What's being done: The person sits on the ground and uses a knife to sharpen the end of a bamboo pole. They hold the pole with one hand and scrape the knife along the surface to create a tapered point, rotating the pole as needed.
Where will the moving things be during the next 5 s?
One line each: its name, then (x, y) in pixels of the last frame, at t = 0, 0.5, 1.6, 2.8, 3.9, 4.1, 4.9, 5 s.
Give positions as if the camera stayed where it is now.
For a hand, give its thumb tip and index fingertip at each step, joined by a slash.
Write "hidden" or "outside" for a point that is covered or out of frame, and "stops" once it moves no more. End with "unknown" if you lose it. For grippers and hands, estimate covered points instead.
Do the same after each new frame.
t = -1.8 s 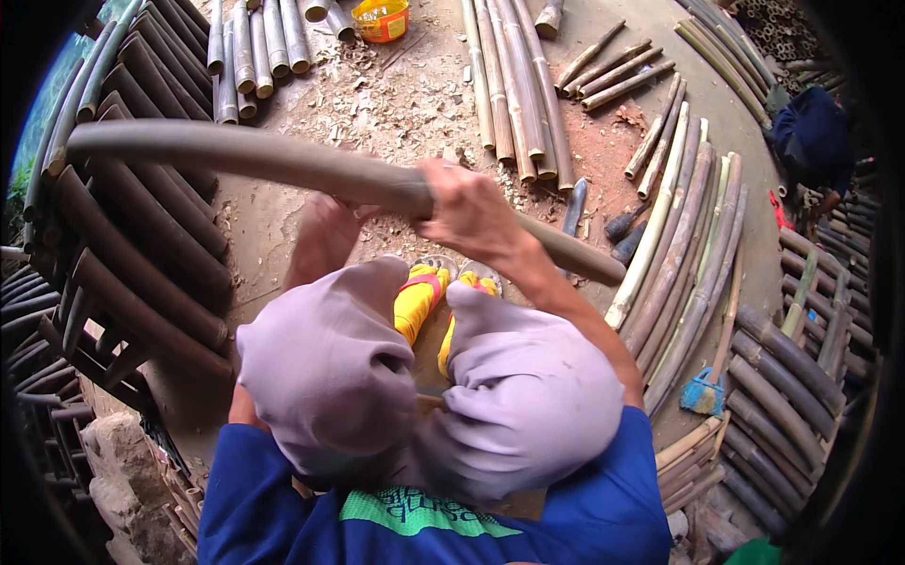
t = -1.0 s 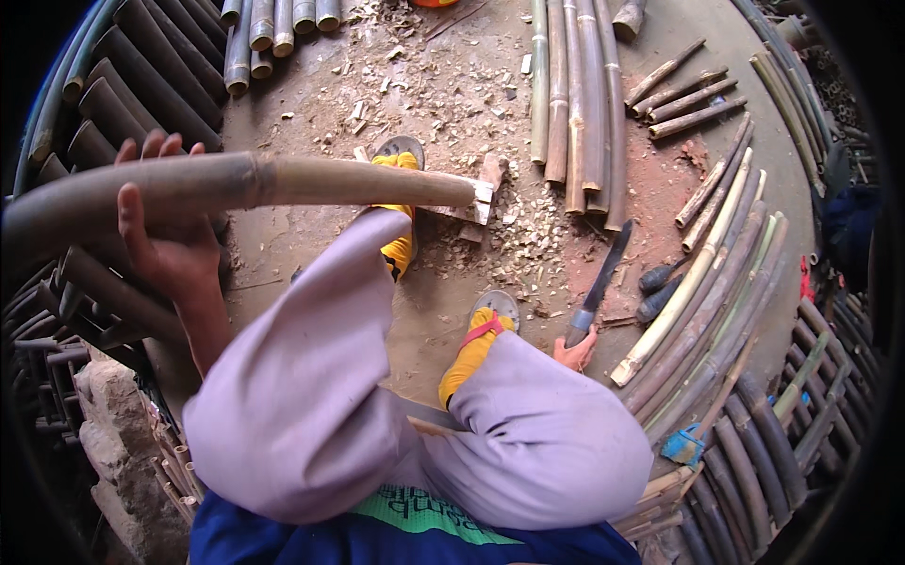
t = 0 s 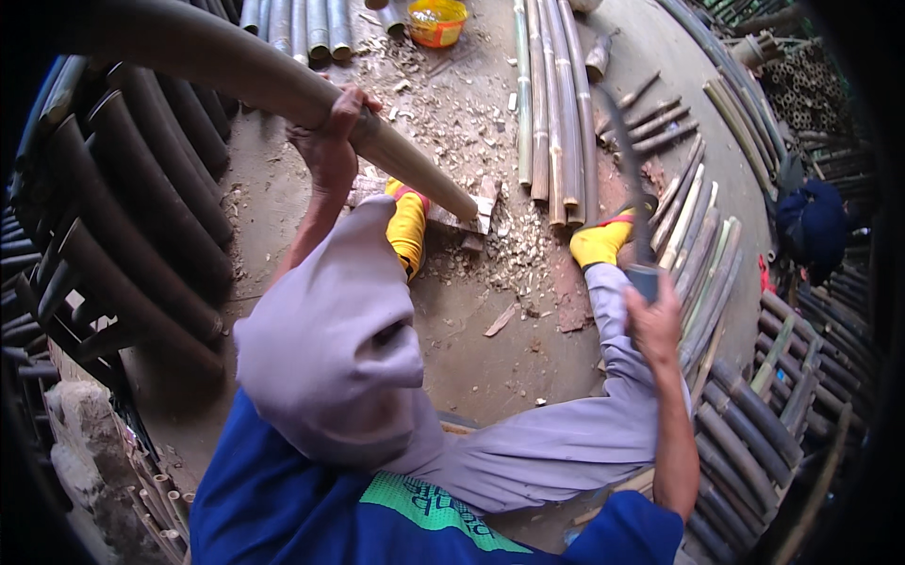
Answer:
thick brown bamboo pole: (346, 120) (335, 136) (356, 173) (353, 190) (335, 196) (349, 192) stops
long knife with gray handle: (635, 205) (491, 160) (513, 221) (525, 196) (510, 196) (500, 207) stops
left hand: (345, 94)/(316, 77) (334, 105)/(304, 85) (321, 141)/(316, 104) (305, 173)/(310, 121) (285, 164)/(281, 124) (291, 170)/(292, 117) (301, 146)/(284, 123) (295, 154)/(279, 126)
right hand: (621, 285)/(635, 270) (471, 221)/(489, 209) (478, 300)/(494, 292) (480, 278)/(500, 275) (482, 281)/(499, 278) (479, 288)/(493, 284) stops

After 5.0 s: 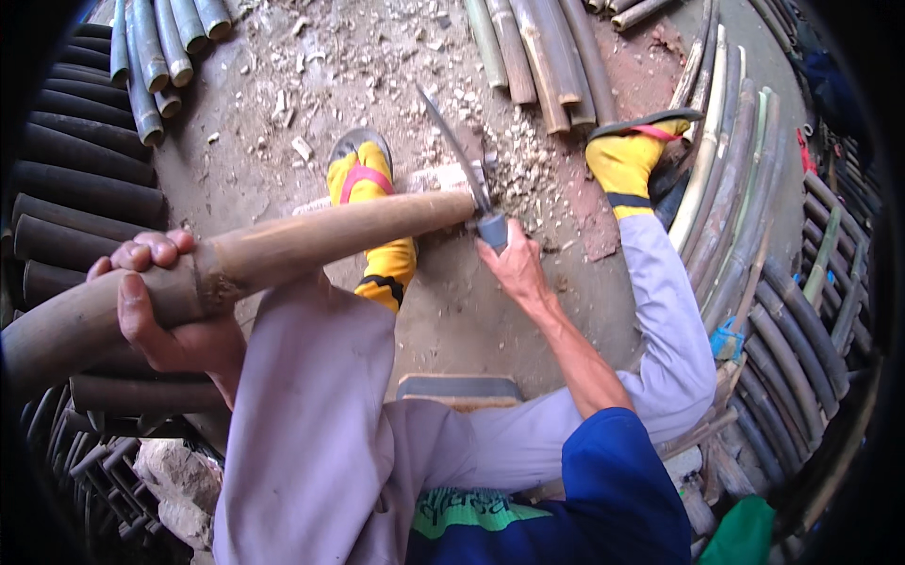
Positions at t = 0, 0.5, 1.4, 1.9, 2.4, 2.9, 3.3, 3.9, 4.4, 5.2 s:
thick brown bamboo pole: (216, 273) (222, 294) (211, 293) (201, 278) (206, 298) (204, 284) (211, 300) (207, 297) (190, 269) (337, 39)
long knife with gray handle: (464, 167) (488, 150) (483, 186) (456, 164) (463, 156) (493, 126) (489, 138) (457, 158) (485, 160) (484, 41)
left hand: (125, 307)/(104, 266) (144, 348)/(97, 280) (131, 352)/(94, 292) (105, 316)/(83, 263) (121, 359)/(85, 310) (104, 336)/(77, 298) (120, 380)/(80, 324) (114, 381)/(72, 318) (96, 311)/(84, 253) (310, 79)/(290, 39)
right hand: (478, 243)/(495, 232) (479, 248)/(495, 236) (474, 234)/(494, 222) (478, 240)/(495, 230) (478, 236)/(494, 227) (482, 233)/(498, 221) (478, 241)/(495, 229) (475, 236)/(492, 224) (488, 243)/(499, 242) (481, 184)/(497, 155)

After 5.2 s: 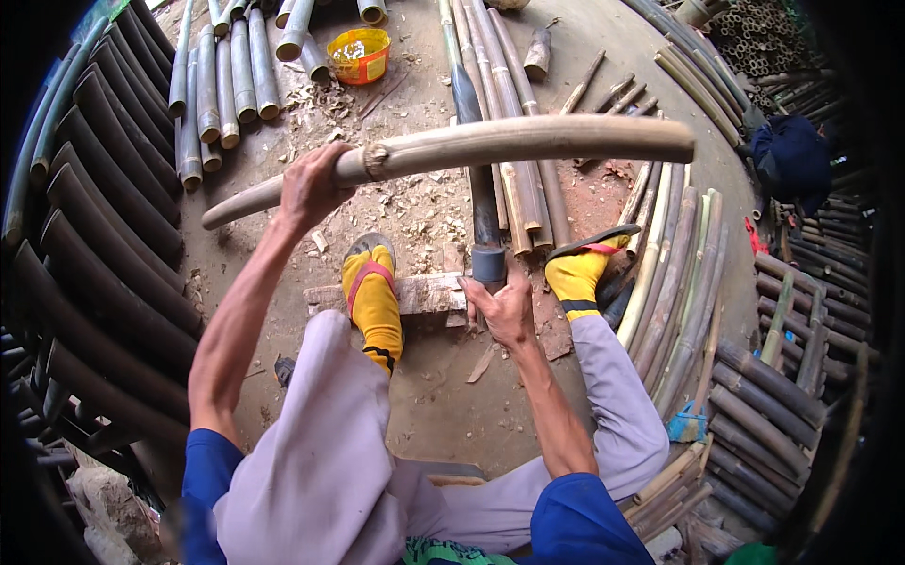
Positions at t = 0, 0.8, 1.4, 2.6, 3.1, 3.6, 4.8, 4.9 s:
thick brown bamboo pole: (382, 160) (304, 207) (239, 256) (248, 255) (247, 260) (245, 254) (233, 263) (234, 268)
long knife with gray handle: (479, 181) (467, 271) (442, 271) (496, 244) (445, 270) (444, 275) (444, 274) (451, 266)
right hand: (466, 282)/(478, 263) (462, 345)/(476, 339) (445, 334)/(464, 329) (460, 326)/(477, 315) (453, 330)/(467, 323) stops

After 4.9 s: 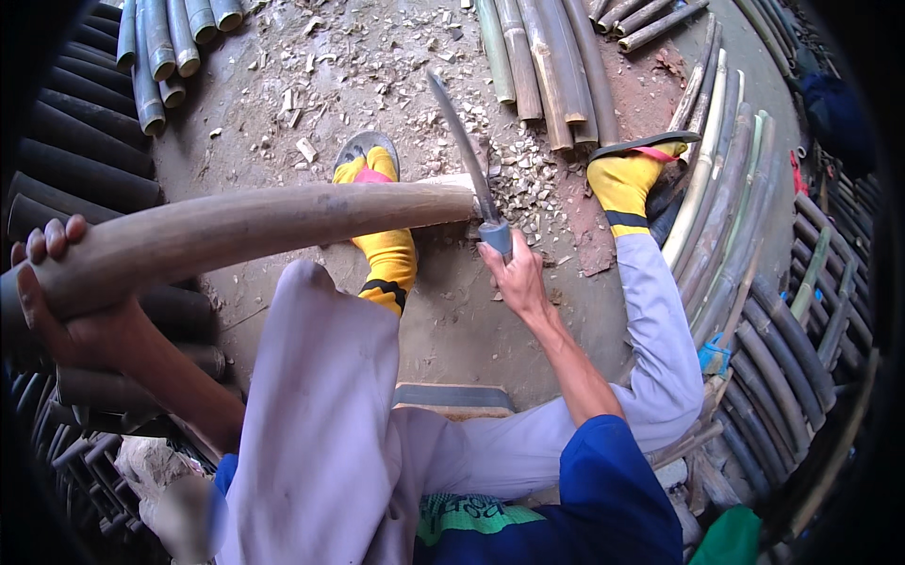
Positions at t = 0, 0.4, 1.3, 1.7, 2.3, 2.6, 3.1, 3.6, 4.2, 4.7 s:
thick brown bamboo pole: (181, 239) (181, 255) (180, 263) (183, 272) (179, 271) (186, 270) (188, 289) (189, 305) (193, 312) (138, 249)
long knife with gray handle: (471, 162) (468, 164) (490, 134) (492, 141) (463, 170) (487, 197) (462, 168) (485, 151) (462, 176) (492, 163)
left hand: (33, 291)/(31, 251) (40, 316)/(41, 283) (38, 330)/(37, 297) (40, 348)/(28, 299) (38, 331)/(38, 279) (40, 334)/(30, 291) (48, 372)/(43, 329) (48, 399)/(42, 357) (56, 416)/(50, 387) unknown
right hand: (482, 244)/(496, 235) (480, 240)/(494, 237) (482, 247)/(497, 231) (477, 243)/(493, 235) (474, 245)/(489, 242) (475, 241)/(494, 232) (474, 245)/(491, 237) (478, 249)/(494, 238) (475, 248)/(490, 243) (500, 256)/(513, 248)

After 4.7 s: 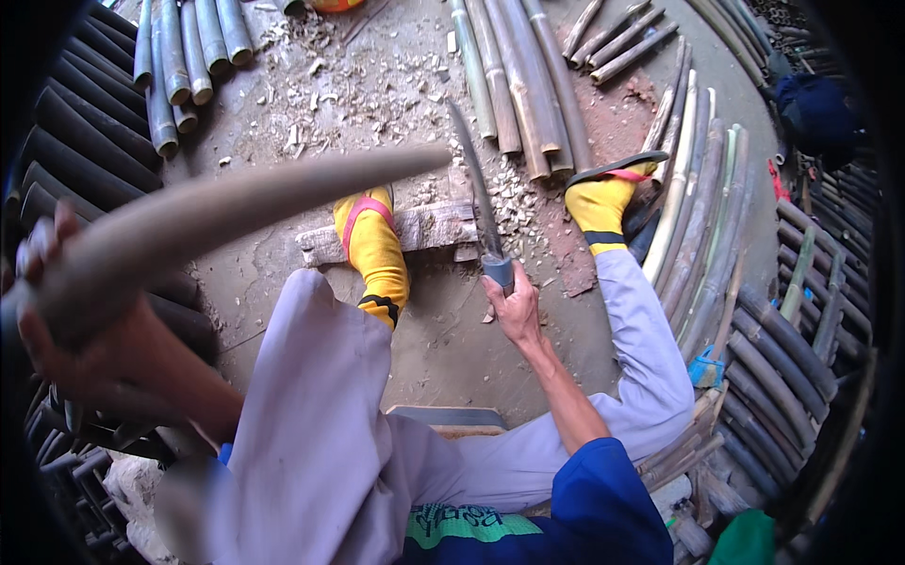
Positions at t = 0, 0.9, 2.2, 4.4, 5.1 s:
thick brown bamboo pole: (170, 229) (333, 187) (66, 296) (115, 365) (112, 370)
long knife with gray handle: (481, 195) (347, 152) (391, 91) (284, 176) (251, 134)
left hand: (31, 326)/(32, 239) (299, 302)/(331, 278) unknown
right hand: (489, 279)/(502, 273) (402, 230)/(413, 194) (403, 239)/(420, 203) (301, 265)/(326, 223) (306, 274)/(328, 233)

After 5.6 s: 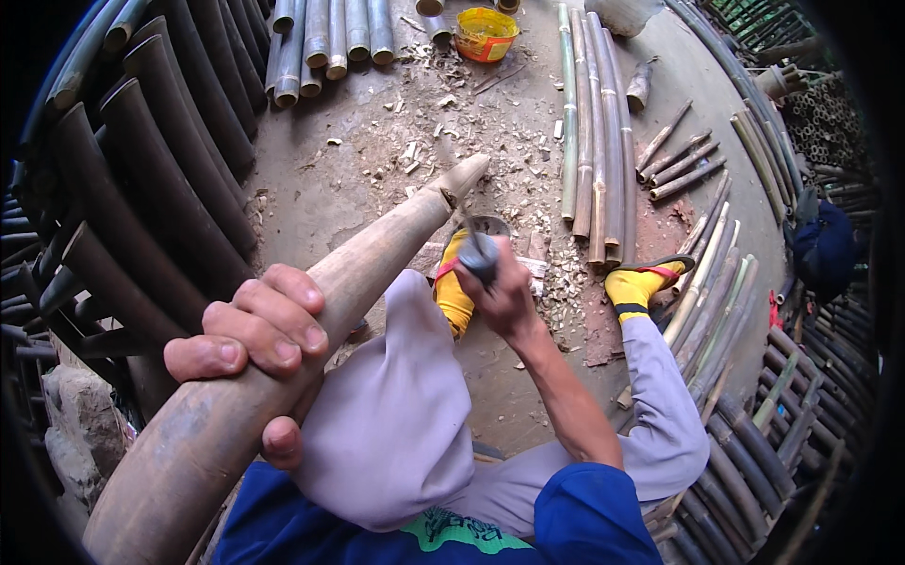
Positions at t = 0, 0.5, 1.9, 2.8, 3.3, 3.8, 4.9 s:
thick brown bamboo pole: (389, 240) (394, 238) (430, 270) (424, 271) (418, 263) stops
long knife with gray handle: (457, 198) (446, 172) (383, 281) (404, 236) (360, 305) (435, 260) (441, 239)
left hand: (298, 459)/(218, 357) (288, 452)/(210, 350) (389, 288)/(421, 315) (381, 297)/(417, 320) (373, 295)/(415, 316) (384, 302)/(418, 322) (378, 291)/(412, 318)
right hand: (455, 260)/(475, 242) (460, 259)/(473, 253) (450, 337)/(460, 313) (459, 303)/(475, 287) (442, 339)/(451, 318) (453, 297)/(472, 279) (454, 276)/(473, 268)

